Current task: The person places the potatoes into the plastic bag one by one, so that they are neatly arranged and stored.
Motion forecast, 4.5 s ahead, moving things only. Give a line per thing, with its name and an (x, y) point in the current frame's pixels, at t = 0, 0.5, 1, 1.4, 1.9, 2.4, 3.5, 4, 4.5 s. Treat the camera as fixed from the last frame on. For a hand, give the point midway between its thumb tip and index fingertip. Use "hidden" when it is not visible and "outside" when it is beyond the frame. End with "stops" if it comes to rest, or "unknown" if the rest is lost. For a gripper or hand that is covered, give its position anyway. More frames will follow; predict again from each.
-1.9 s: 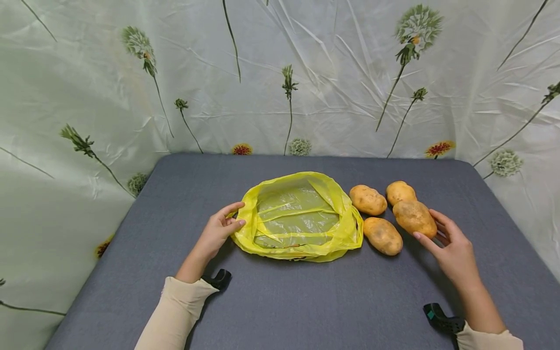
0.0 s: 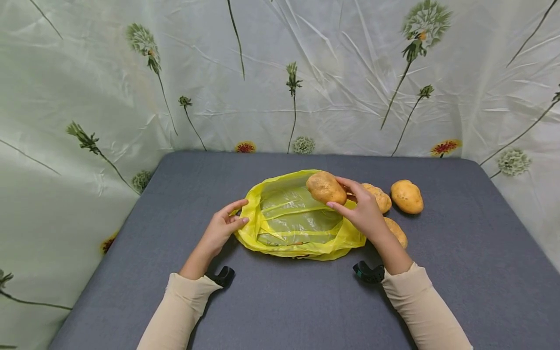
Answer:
potato: (326, 189) (307, 190) (290, 193) (284, 195) stops
right hand: (331, 192) (309, 192) (290, 194) (286, 194) (286, 195) (293, 189) (349, 195) (375, 207) (388, 221)

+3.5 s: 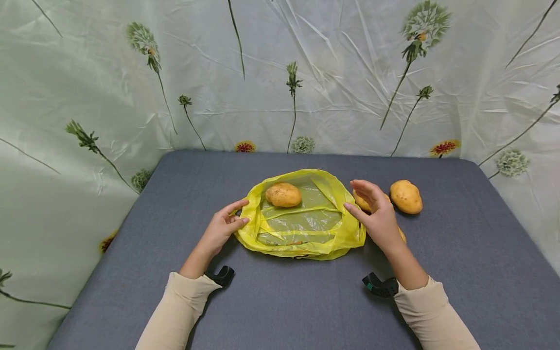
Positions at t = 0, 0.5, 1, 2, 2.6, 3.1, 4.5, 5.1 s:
potato: (386, 235) (386, 235) (386, 235) (386, 233) (387, 231) (385, 226) (346, 198) (320, 190)
right hand: (349, 195) (375, 207) (388, 221) (390, 234) (391, 233) (391, 229) (348, 201) (320, 190)

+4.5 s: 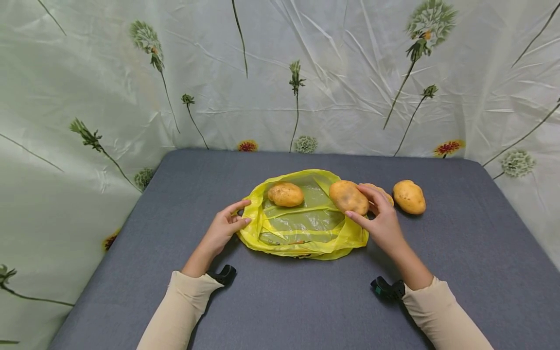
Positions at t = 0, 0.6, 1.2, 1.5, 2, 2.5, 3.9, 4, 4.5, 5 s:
potato: (349, 198) (323, 190) (318, 190) stops
potato: (378, 195) (378, 195) (378, 195) (378, 195) (378, 195) (378, 195) (374, 198) (373, 198) (376, 195) (365, 189)
right hand: (351, 201) (322, 190) (316, 187) (314, 190) (315, 189) (327, 182) (377, 200) (378, 200) (382, 198) (372, 194)

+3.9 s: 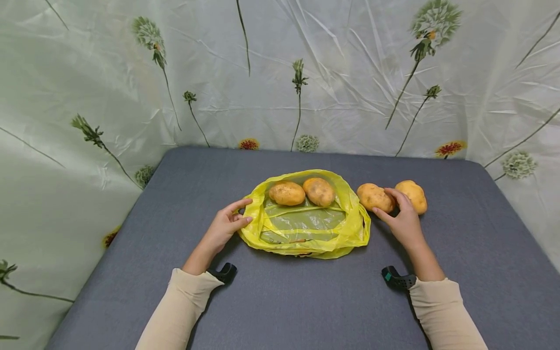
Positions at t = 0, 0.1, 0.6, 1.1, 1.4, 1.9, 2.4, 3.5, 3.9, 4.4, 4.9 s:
potato: (375, 198) (375, 198) (378, 195) (367, 188) (354, 190) (328, 197) (303, 204) (281, 218) stops
right hand: (379, 200) (380, 200) (383, 198) (374, 194) (360, 195) (333, 202) (307, 208) (282, 220) (287, 216) (313, 204) (355, 195)

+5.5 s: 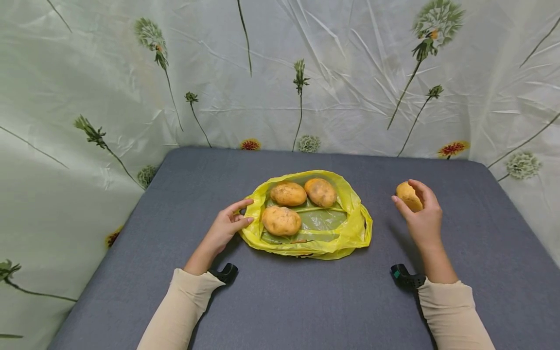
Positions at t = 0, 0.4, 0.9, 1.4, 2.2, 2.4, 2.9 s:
potato: (410, 196) (413, 198) (414, 198) (410, 194) (385, 187) (373, 189) (343, 201)
right hand: (402, 191) (415, 196) (418, 199) (416, 197) (390, 193) (378, 195) (348, 207)

